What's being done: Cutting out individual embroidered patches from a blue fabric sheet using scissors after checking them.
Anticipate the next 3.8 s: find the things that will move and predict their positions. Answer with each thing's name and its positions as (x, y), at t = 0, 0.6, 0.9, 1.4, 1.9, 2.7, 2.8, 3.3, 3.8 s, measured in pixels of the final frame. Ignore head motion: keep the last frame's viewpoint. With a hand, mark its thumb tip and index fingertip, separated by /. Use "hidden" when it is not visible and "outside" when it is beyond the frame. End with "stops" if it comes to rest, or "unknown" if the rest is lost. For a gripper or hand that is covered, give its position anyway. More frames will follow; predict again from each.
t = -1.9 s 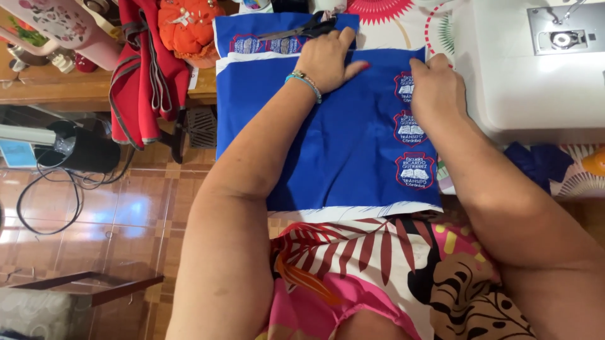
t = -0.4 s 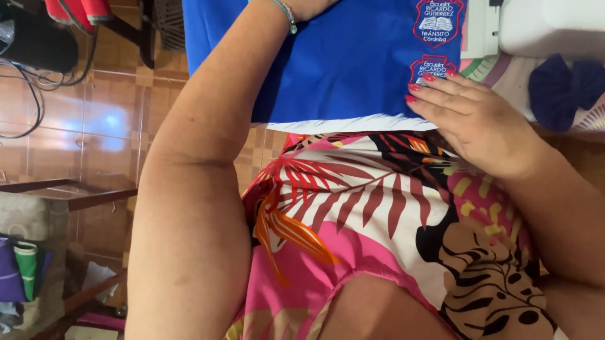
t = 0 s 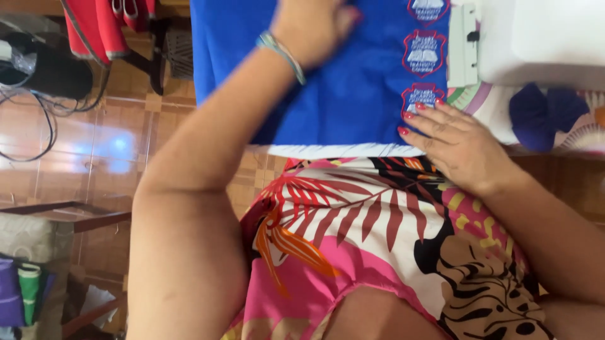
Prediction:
large blue fabric sheet with three embroidered patches and white backing: (320, 64) (322, 57) (323, 57) (322, 55) (327, 56) stops
left hand: (355, 14)/(343, 11) (319, 43)/outside (371, 36)/outside (391, 52)/(392, 2) (417, 68)/(419, 11) outside outside outside outside
right hand: (427, 148)/(403, 135) (429, 150)/(404, 134) (418, 166)/(404, 134) (417, 3)/outside outside outside outside (452, 6)/outside (455, 9)/outside

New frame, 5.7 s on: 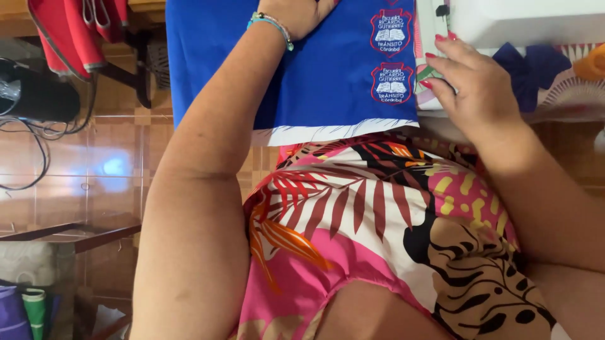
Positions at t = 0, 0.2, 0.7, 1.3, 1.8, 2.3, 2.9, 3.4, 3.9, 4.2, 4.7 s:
right hand: (427, 79)/(430, 55) (422, 66)/(418, 56) (412, 110)/(413, 64) (410, 102)/(412, 62) (402, 93)/(406, 59) (408, 98)/(406, 53) (384, 7)/outside (400, 9)/outside outside outside outside

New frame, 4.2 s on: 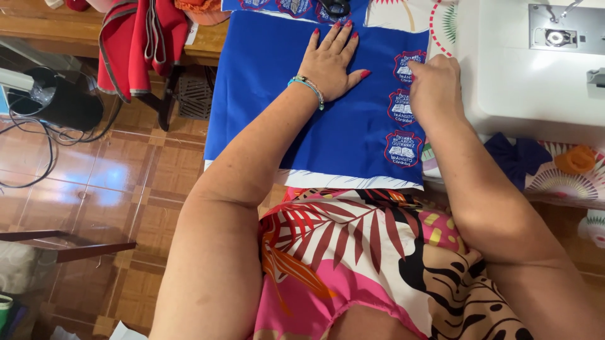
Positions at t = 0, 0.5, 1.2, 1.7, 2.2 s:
left hand: (369, 70)/(357, 35) (361, 72)/(346, 34) (361, 71)/(344, 32) stops
right hand: (421, 76)/(407, 63) (423, 83)/(406, 62) (409, 86)/(400, 64) (419, 81)/(417, 63) (423, 83)/(416, 59)

